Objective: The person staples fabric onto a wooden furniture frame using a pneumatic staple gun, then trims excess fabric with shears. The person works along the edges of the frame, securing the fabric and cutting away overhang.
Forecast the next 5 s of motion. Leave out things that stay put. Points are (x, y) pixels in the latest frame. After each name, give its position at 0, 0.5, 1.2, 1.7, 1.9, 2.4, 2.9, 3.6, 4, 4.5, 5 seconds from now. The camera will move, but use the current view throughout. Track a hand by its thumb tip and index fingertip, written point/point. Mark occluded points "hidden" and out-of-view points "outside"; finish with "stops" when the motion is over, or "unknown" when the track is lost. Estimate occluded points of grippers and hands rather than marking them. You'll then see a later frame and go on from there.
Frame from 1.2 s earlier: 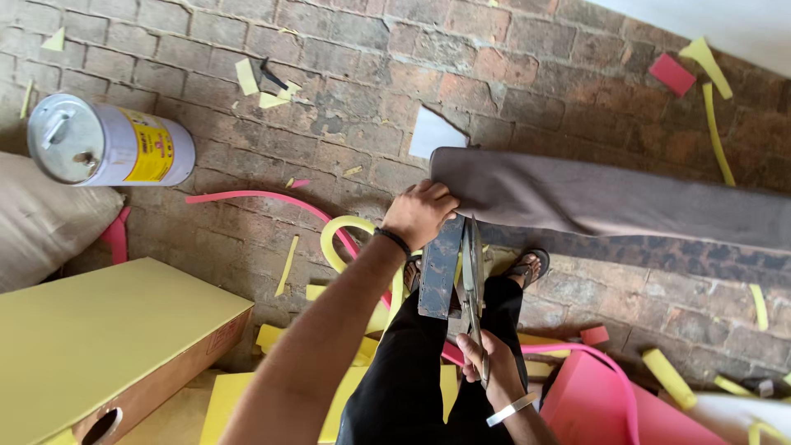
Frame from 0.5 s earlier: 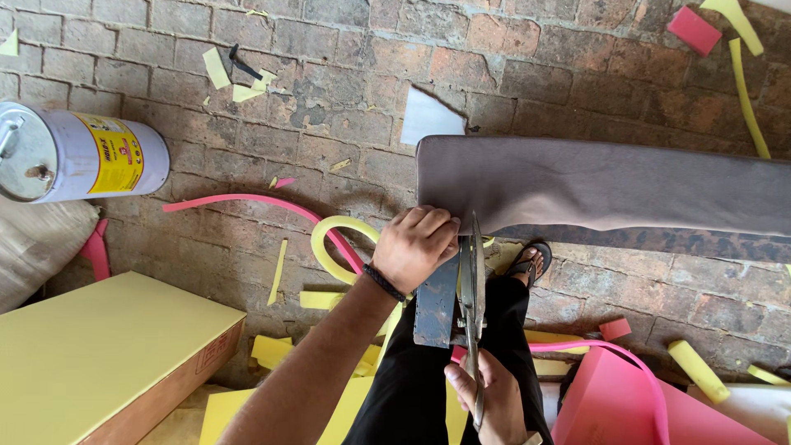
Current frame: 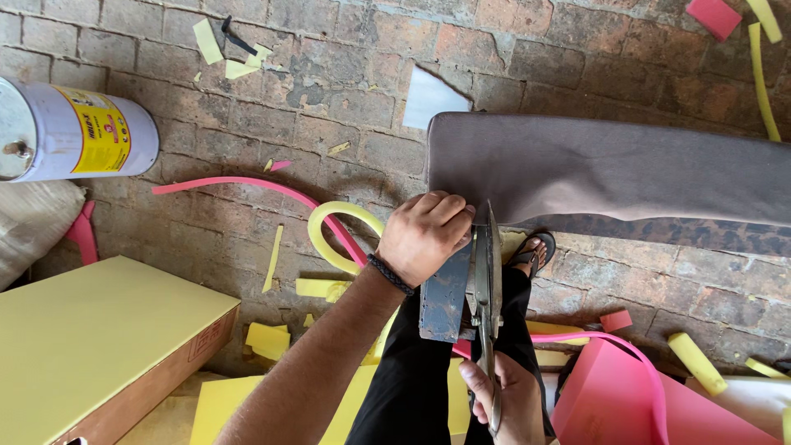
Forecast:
large metal shears: (486, 316) (489, 314) (490, 313) (502, 325) (486, 337) (460, 329) (462, 327) (455, 322) (455, 323) (454, 309) (537, 317)
left hand: (466, 233)/(468, 214) (468, 233)/(470, 212) (467, 236)/(467, 219) (435, 192)/(433, 190) (412, 207)/(417, 185) (435, 212)/(433, 204) (435, 222)/(433, 213) (433, 230)/(430, 222) (430, 224)/(427, 218) (426, 225)/(427, 217) (427, 223)/(418, 193)
right hand: (466, 363)/(469, 376) (472, 358)/(481, 382) (469, 351)/(476, 375) (486, 374)/(495, 400) (482, 401)/(480, 396) (438, 385)/(440, 362) (436, 376)/(439, 374) (425, 363)/(429, 367) (426, 367)/(433, 352) (423, 348)/(428, 350) (515, 375)/(524, 372)

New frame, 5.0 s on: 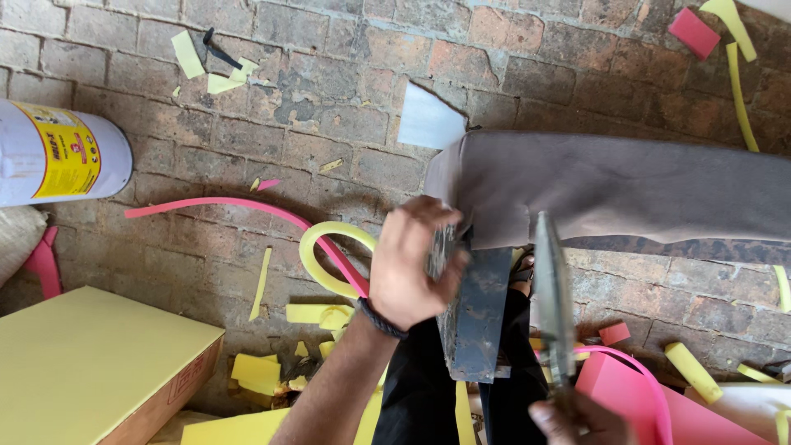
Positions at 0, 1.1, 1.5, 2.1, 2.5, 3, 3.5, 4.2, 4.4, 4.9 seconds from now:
large metal shears: (557, 340) (600, 209) (598, 205) (601, 205) (605, 204) (592, 192) (593, 249) outside outside outside
small grey fabric scrap: hidden (481, 187) (480, 185) (482, 178) (484, 178) (483, 174) (361, 136) (361, 136) hidden hidden
left hand: (459, 251)/(450, 219) (490, 174)/(487, 167) (488, 173)/(485, 166) (484, 168)/(484, 162) (484, 167)/(483, 160) (481, 163)/(482, 157) (461, 219)/(428, 211) (740, 439)/(721, 403) outside outside
right hand: (541, 404)/(548, 399) (637, 257)/(672, 217) (634, 244)/(668, 220) (640, 249)/(669, 222) (648, 244)/(673, 220) (631, 232)/(657, 208) (593, 315)/(604, 312) outside outside outside

